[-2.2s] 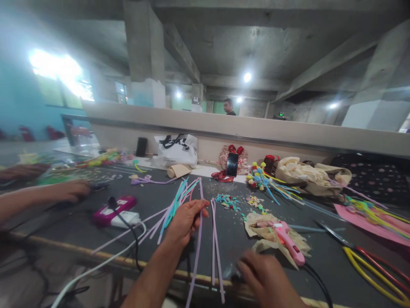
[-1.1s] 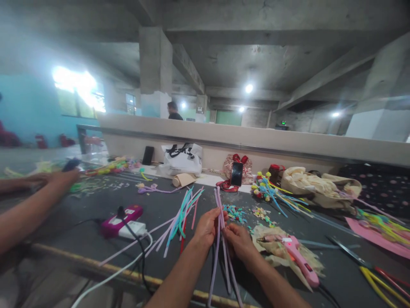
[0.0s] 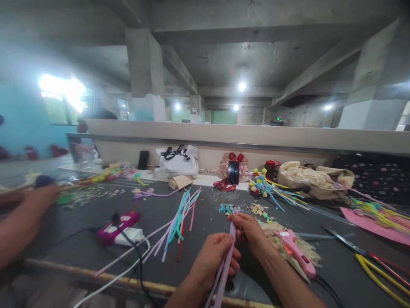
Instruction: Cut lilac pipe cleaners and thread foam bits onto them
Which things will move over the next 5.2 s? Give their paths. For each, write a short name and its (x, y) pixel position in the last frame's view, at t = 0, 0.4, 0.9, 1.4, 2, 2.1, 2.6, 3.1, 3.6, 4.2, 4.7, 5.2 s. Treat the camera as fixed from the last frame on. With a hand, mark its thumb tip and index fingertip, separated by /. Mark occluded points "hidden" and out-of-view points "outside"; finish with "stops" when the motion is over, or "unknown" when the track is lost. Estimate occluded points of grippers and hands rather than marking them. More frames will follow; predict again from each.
bunch of lilac pipe cleaners: (226, 264) (230, 266) (232, 260) (213, 256) (191, 252) (192, 253) (194, 254) stops
left hand: (234, 235)/(237, 244) (224, 236)/(229, 243) (183, 216)/(179, 214) (187, 209)/(185, 203) (208, 223)/(208, 228) (206, 222)/(207, 227) (211, 225)/(209, 231) (212, 228)/(209, 233) stops

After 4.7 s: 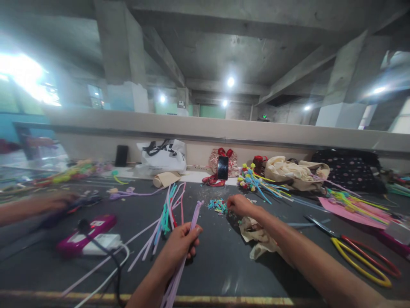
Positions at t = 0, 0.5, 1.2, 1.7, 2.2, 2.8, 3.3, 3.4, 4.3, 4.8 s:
bunch of lilac pipe cleaners: (184, 255) (183, 256) (184, 257) (183, 258) (182, 259) (183, 258) (184, 257) (184, 257) (186, 263) (145, 271)
left hand: (202, 228)/(200, 234) (201, 228)/(200, 235) (202, 227)/(200, 234) (202, 227)/(200, 234) (201, 227)/(199, 234) (202, 227)/(200, 233) (202, 227)/(200, 234) (202, 227)/(199, 234) (203, 230)/(204, 237) (151, 233)/(159, 234)
right hand: (228, 211)/(228, 208) (211, 206)/(212, 203) (228, 199)/(228, 197) (221, 212)/(221, 210) (209, 213)/(209, 211) (239, 209)/(239, 209) (238, 223)/(239, 221) (238, 221)/(239, 219) (208, 207)/(209, 205) (167, 219)/(172, 216)

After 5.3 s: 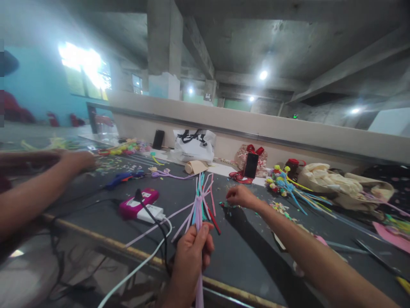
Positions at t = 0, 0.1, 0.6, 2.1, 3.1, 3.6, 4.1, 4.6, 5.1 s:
bunch of lilac pipe cleaners: (199, 252) (201, 254) (205, 255) (218, 243) (224, 257) (221, 257) (217, 250) (217, 250) (220, 253)
left hand: (208, 225)/(211, 230) (211, 227)/(214, 233) (217, 232)/(218, 238) (239, 219)/(237, 211) (241, 234)/(242, 227) (237, 234)/(243, 225) (238, 224)/(237, 216) (238, 221)/(238, 219) (242, 224)/(243, 223)
right hand: (227, 198)/(228, 197) (226, 201)/(226, 199) (241, 192)/(241, 189) (265, 213)/(266, 212) (274, 227)/(273, 225) (272, 224)/(271, 221) (276, 226)/(275, 225) (276, 225)/(274, 222) (271, 228)/(270, 224)

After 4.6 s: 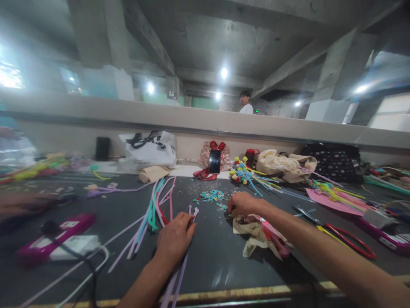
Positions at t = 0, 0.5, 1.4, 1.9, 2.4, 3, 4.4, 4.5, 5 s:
bunch of lilac pipe cleaners: (181, 259) (184, 261) (185, 246) stops
left hand: (192, 224)/(194, 221) (196, 226)/(199, 224) (227, 186)/(226, 185) (224, 183)/(224, 184) (232, 215)/(237, 214) (242, 214)/(238, 217) (211, 186)/(213, 189) (211, 185)/(213, 188) (216, 187)/(214, 189)
right hand: (233, 216)/(233, 213) (230, 219)/(229, 215) (223, 184)/(221, 184) (226, 178)/(223, 179) (240, 193)/(238, 194) (242, 194)/(239, 194) (225, 182)/(227, 185) (224, 180)/(225, 184) (216, 189)/(215, 190)

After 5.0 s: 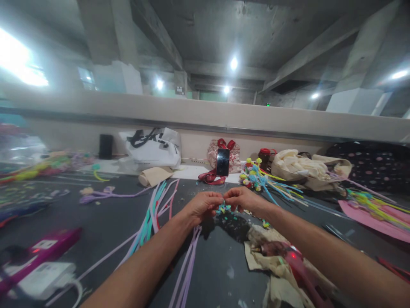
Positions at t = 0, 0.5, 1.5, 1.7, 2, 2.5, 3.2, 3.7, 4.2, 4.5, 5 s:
left hand: (226, 201)/(223, 203) (223, 199)/(224, 196) (225, 195)/(227, 194) (221, 192)/(222, 190) (213, 199)/(215, 190) (219, 201)/(221, 194) (220, 204)/(224, 198) (230, 196)/(232, 199) (221, 205)/(221, 200) (220, 204)/(219, 198) (205, 191)/(208, 187)
right hand: (226, 203)/(224, 203) (227, 194)/(229, 197) (227, 210)/(225, 204) (230, 201)/(231, 203) (249, 200)/(252, 205) (245, 224)/(248, 223) (243, 199)/(248, 202) (232, 191)/(233, 197) (224, 190)/(219, 196) (219, 219)/(215, 217) (230, 187)/(227, 190)

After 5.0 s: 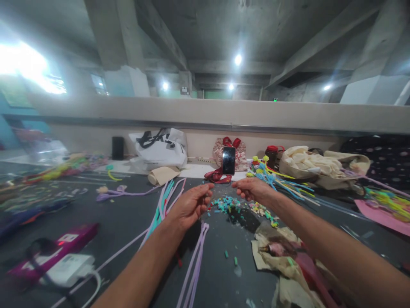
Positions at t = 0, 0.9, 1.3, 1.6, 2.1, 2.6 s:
left hand: (210, 189)/(213, 186) (221, 196)/(219, 192) (219, 198)/(216, 193) (219, 198)/(215, 193) (192, 184)/(193, 177) (196, 193)/(201, 190)
right hand: (236, 186)/(233, 188) (221, 200)/(224, 206) (221, 200)/(223, 204) (223, 199)/(226, 202) (236, 197)/(238, 198) (239, 194)/(238, 193)

